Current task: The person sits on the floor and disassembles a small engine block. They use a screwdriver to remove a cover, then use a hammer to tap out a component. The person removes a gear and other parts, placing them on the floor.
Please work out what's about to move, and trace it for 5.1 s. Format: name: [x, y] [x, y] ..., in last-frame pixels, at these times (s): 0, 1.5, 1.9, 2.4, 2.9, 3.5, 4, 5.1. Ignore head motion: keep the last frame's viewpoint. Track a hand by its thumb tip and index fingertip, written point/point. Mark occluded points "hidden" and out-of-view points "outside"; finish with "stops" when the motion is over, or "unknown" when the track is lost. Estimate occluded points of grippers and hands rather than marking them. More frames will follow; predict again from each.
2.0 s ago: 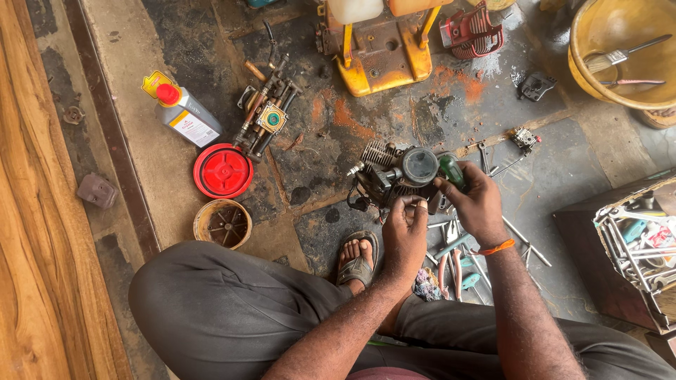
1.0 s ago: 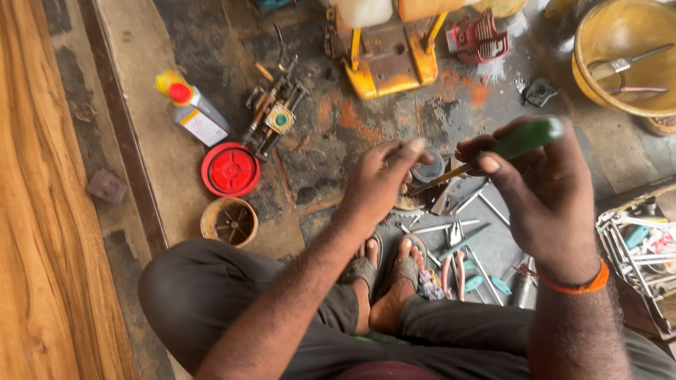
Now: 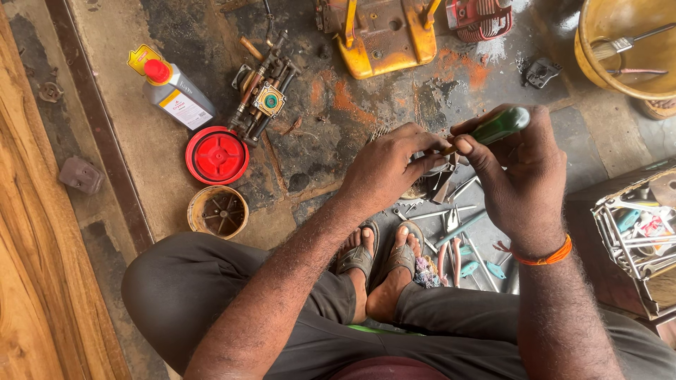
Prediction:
green-handled screwdriver: [467, 140] [416, 130] [314, 84] [298, 177] [317, 202] [321, 213] stops
black recoil starter cover with yellow pulley: hidden [432, 163] [479, 164] [503, 207] [479, 215] [425, 273] [421, 255] [472, 204]
left hand: [440, 160]/[441, 145] [434, 147]/[412, 142] [342, 101]/[347, 99] [306, 179]/[301, 189] [317, 208]/[308, 212] [366, 235]/[372, 249] [223, 197]/[214, 191] [328, 172]/[305, 143]
right hand: [463, 143]/[488, 122] [421, 184]/[425, 134] [465, 192]/[477, 142] [529, 219]/[505, 198] [502, 205]/[482, 205] [426, 242]/[418, 245] [430, 236]/[417, 231] [485, 211]/[477, 200]

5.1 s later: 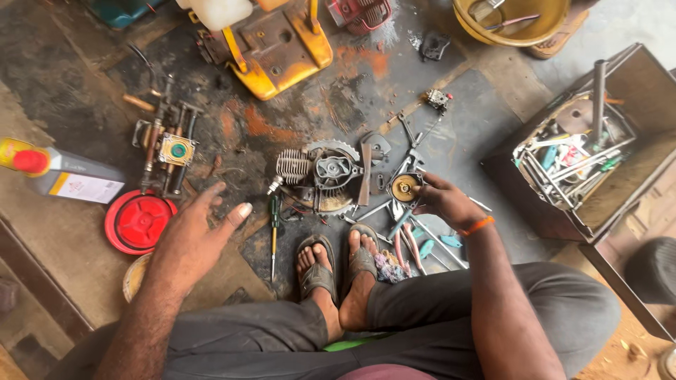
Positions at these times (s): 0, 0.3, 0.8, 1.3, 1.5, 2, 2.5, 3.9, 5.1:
black recoil starter cover with yellow pulley: [407, 188] [409, 183] [415, 178] [422, 173] [424, 172] [453, 176] [463, 129] [463, 129] [464, 118]
left hand: [245, 211]/[218, 187] [245, 214]/[219, 191] [246, 217]/[219, 193] [246, 219]/[218, 194] [252, 219]/[223, 193] [261, 220]/[227, 190] [260, 223]/[231, 190] [284, 148]/[271, 161] [191, 204]/[180, 185]
right hand: [422, 190]/[414, 180] [426, 188]/[413, 169] [430, 187]/[420, 164] [436, 180]/[421, 167] [438, 181]/[427, 171] [457, 173]/[454, 173] [452, 149]/[443, 149] [350, 179]/[365, 164] [469, 124]/[473, 129]

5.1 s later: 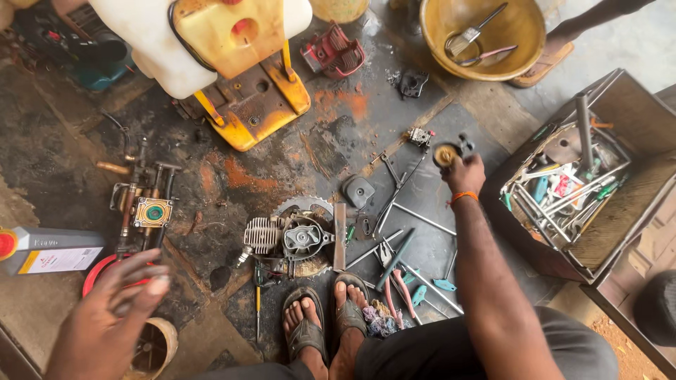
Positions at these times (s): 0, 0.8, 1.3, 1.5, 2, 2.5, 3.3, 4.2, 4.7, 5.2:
black recoil starter cover with yellow pulley: [447, 155] [233, 346] [229, 350] [234, 342] [247, 334] [253, 332] [249, 331] [267, 321] [384, 166] [465, 173]
left hand: [159, 280]/[152, 258] [232, 332]/[237, 292] [234, 327]/[237, 297] [235, 324]/[240, 294] [248, 340]/[243, 283] [252, 344]/[238, 280] [245, 343]/[233, 277] [247, 331]/[244, 277] [247, 332]/[224, 279] [244, 326]/[229, 279]
right hand: [454, 159]/[459, 164] [281, 329]/[294, 308] [277, 339]/[286, 322] [279, 329]/[291, 312] [286, 312]/[279, 276] [291, 314]/[285, 279] [284, 327]/[274, 278] [295, 294]/[283, 289] [403, 174]/[393, 169] [462, 177]/[449, 172]

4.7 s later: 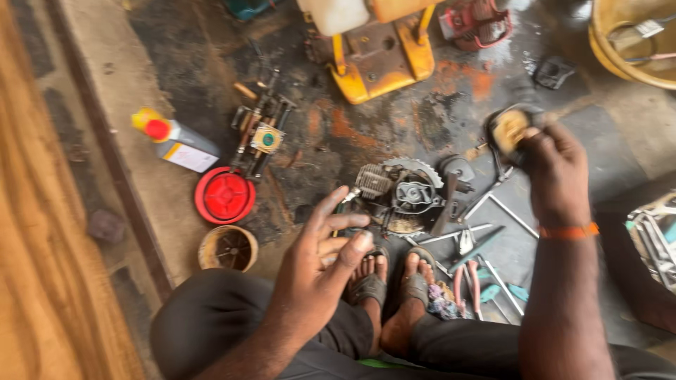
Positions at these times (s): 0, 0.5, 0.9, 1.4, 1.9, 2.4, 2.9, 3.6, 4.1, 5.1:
black recoil starter cover with yellow pulley: [512, 131] [600, 161] stops
small finned engine block: [402, 196] [402, 196] [402, 196] [420, 193] [420, 179] [415, 170] [435, 175] [421, 166] [409, 164] [405, 163]
left hand: [364, 237]/[342, 190] [357, 234]/[344, 193] [360, 157]/[331, 143] [398, 163]/[396, 161] [417, 208]/[373, 131] [417, 188]/[375, 133] [429, 165]/[398, 123] [407, 145]/[397, 132] [413, 148]/[394, 116] [420, 138]/[392, 107]
right hand: [532, 144]/[519, 137] [585, 172]/[568, 164] [481, 163]/[488, 157] [477, 163]/[468, 171] [505, 125]/[480, 127] [461, 127]/[469, 110] [462, 110]/[462, 103] [449, 120]/[466, 101] [480, 146]/[476, 135] [532, 234]/[538, 229]

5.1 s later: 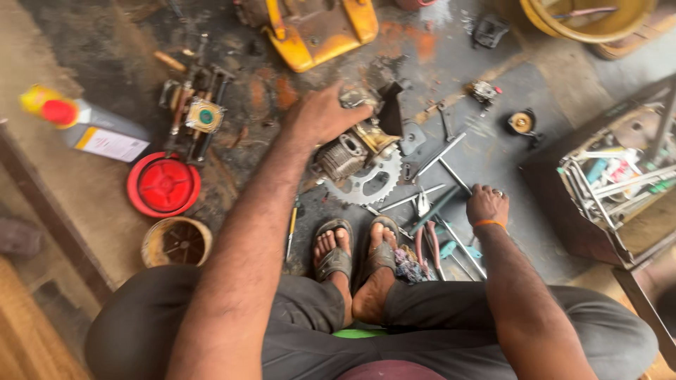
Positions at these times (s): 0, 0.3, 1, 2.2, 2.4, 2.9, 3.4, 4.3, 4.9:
small finned engine block: [361, 135] [360, 134] [364, 129] [359, 131] [358, 131] [356, 138] [358, 131] [378, 124] [379, 131]
steel T-handle socket wrench: [456, 178] [472, 181] [478, 189] [462, 197] [470, 194] stops
small metal starter pawl plate: hidden hidden hidden [394, 165] [394, 165] [409, 172] [460, 178] [349, 243] [235, 238]
left hand: [369, 110]/[336, 78] [370, 107]/[340, 77] [374, 105]/[341, 78] [371, 109]/[347, 89] [372, 106]/[350, 87] [368, 108]/[346, 96] [372, 105]/[350, 96] [393, 101]/[355, 85] [387, 81]/[362, 94]
right hand: [470, 197]/[475, 191] [475, 190]/[482, 185] [500, 234]/[485, 231] [462, 202]/[469, 210] [436, 177]/[433, 180] [390, 172]/[401, 167] [443, 176]/[453, 177] [358, 242]/[351, 234] [266, 237]/[267, 232]

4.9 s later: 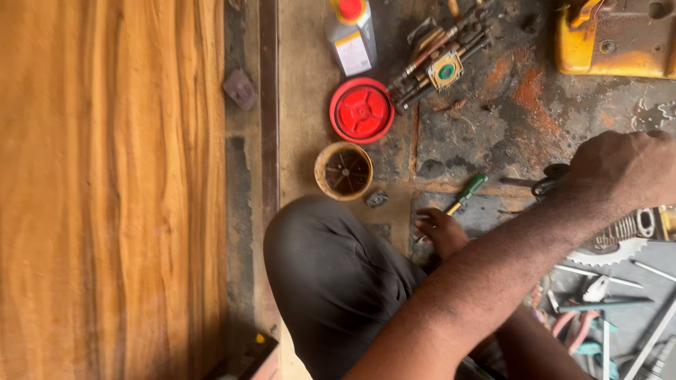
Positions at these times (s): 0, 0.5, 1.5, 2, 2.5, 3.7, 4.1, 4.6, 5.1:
small finned engine block: [628, 216] [633, 204] [620, 232] [630, 230] [627, 225] [648, 237] [666, 243] [659, 239] [659, 239]
left hand: outside/[644, 168] [664, 204]/[657, 152] [649, 206]/[623, 192] outside/[622, 190] [672, 189]/[618, 191] [660, 229]/[671, 211] outside [570, 150]/[571, 135] [659, 234]/outside
right hand: [423, 223]/[421, 218] outside/[663, 251] outside outside [674, 230]/outside [573, 271]/[604, 279] [575, 275]/[610, 282] [579, 278]/[623, 274] [612, 281]/[644, 285]

